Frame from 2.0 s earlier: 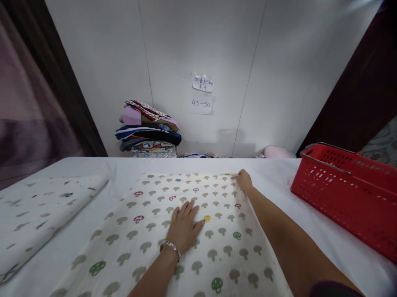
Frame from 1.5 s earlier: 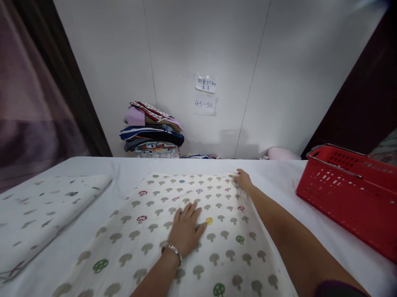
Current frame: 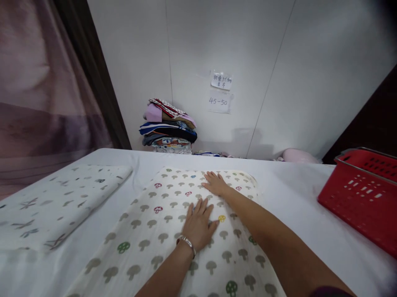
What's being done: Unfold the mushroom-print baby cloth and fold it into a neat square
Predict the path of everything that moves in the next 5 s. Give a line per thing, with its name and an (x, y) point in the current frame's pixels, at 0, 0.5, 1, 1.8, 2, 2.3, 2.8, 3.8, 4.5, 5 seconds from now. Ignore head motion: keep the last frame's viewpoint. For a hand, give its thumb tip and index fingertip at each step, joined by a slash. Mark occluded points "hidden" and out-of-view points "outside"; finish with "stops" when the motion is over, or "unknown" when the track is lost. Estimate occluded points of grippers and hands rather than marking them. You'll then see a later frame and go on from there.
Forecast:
right hand: (202, 184)/(203, 176) (251, 186)/(250, 180) (262, 194)/(262, 197) (262, 195)/(262, 197) (262, 195)/(262, 197) (261, 195)/(262, 197) (259, 194)/(259, 196) (259, 194)/(257, 195) (255, 192)/(259, 197) (261, 193)/(260, 193)

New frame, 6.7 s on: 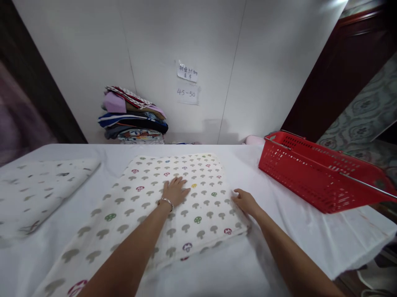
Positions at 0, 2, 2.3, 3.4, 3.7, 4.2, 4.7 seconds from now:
mushroom-print baby cloth: (172, 191) (177, 186) (177, 187) (180, 191) stops
left hand: (189, 189)/(186, 181) (230, 183)/(226, 181) (230, 179)/(227, 183) (246, 237)/(243, 225) (248, 232)/(245, 225) (243, 225)/(243, 222) (242, 231)/(243, 228)
right hand: (233, 197)/(233, 191) (236, 190)/(232, 187) (236, 192)/(233, 190) (236, 203)/(239, 205) (236, 206)/(242, 208) (237, 208)/(243, 209) (238, 213)/(244, 217)

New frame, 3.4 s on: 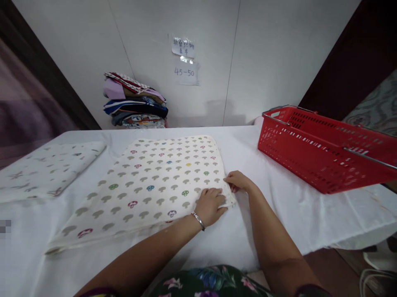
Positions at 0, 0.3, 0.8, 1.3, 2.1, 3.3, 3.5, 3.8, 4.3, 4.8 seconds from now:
mushroom-print baby cloth: (167, 168) (167, 169) (168, 169) (168, 169) (164, 172) (160, 176) (164, 174) (160, 175) stops
left hand: (227, 210)/(226, 200) (230, 206)/(228, 200) (225, 200)/(227, 198) (224, 204)/(226, 203) (187, 216)/(198, 203) (40, 261)/(67, 233) (41, 260)/(65, 232) (48, 255)/(67, 230) (62, 252)/(80, 228) (60, 247)/(85, 224)
right hand: (223, 181)/(227, 182) (223, 183)/(229, 186) (223, 185)/(228, 186) (224, 189)/(229, 193) (223, 190)/(227, 192) (225, 201)/(225, 194) unknown

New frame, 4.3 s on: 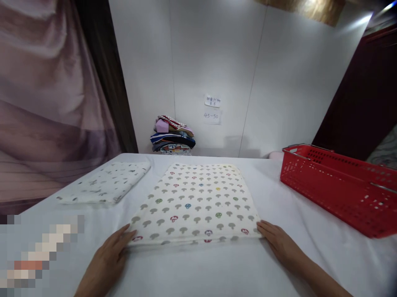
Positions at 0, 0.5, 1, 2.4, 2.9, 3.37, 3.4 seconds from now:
left hand: (120, 251)/(134, 232) (119, 247)/(137, 229) (121, 241)/(139, 226) (147, 243)/(164, 226) (170, 242)/(180, 238) (171, 246)/(186, 229) (180, 246)/(192, 229)
right hand: (269, 239)/(256, 229) (264, 231)/(253, 224) (260, 226)/(252, 224) (247, 233)/(236, 228) (233, 239)/(225, 236) (251, 230)/(239, 227) (250, 229)/(239, 225)

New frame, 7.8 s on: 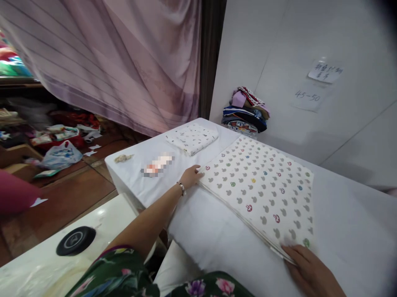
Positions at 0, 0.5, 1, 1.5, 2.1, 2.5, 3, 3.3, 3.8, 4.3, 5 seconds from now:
mushroom-print baby cloth: (259, 178) (258, 178) (259, 178) (260, 178) (260, 178) (260, 178) (262, 175) (260, 176) (266, 177) (269, 179) (269, 179)
left hand: (203, 175)/(201, 168) (200, 178)/(197, 177) (202, 179)/(203, 173) (220, 194)/(222, 195) (216, 193)/(216, 195) (219, 197)/(221, 195) (254, 227)/(259, 224) (283, 259)/(288, 245) (290, 250)/(289, 250) (304, 252)/(298, 256) (301, 251)/(297, 255)
right hand: (291, 265)/(283, 248) (284, 259)/(280, 245) (286, 261)/(282, 247) (252, 222)/(249, 221) (253, 222)/(248, 220) (252, 226)/(247, 220) (302, 241)/(294, 240) (327, 237)/(321, 238) (315, 246)/(312, 260) (315, 254)/(305, 255) (312, 259)/(303, 253)

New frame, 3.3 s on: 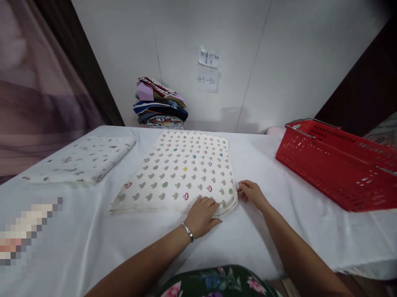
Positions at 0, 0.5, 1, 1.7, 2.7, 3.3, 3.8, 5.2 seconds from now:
left hand: (220, 221)/(220, 208) (222, 210)/(222, 211) (229, 205)/(228, 210) (228, 206)/(227, 210) (227, 206)/(226, 208) (230, 209)/(231, 210) (231, 209)/(230, 205) (228, 207)/(228, 205)
right hand: (239, 184)/(238, 186) (234, 196)/(236, 206) (233, 202)/(231, 206) (233, 206)/(230, 206) (230, 202)/(229, 206) (235, 205)/(233, 206) stops

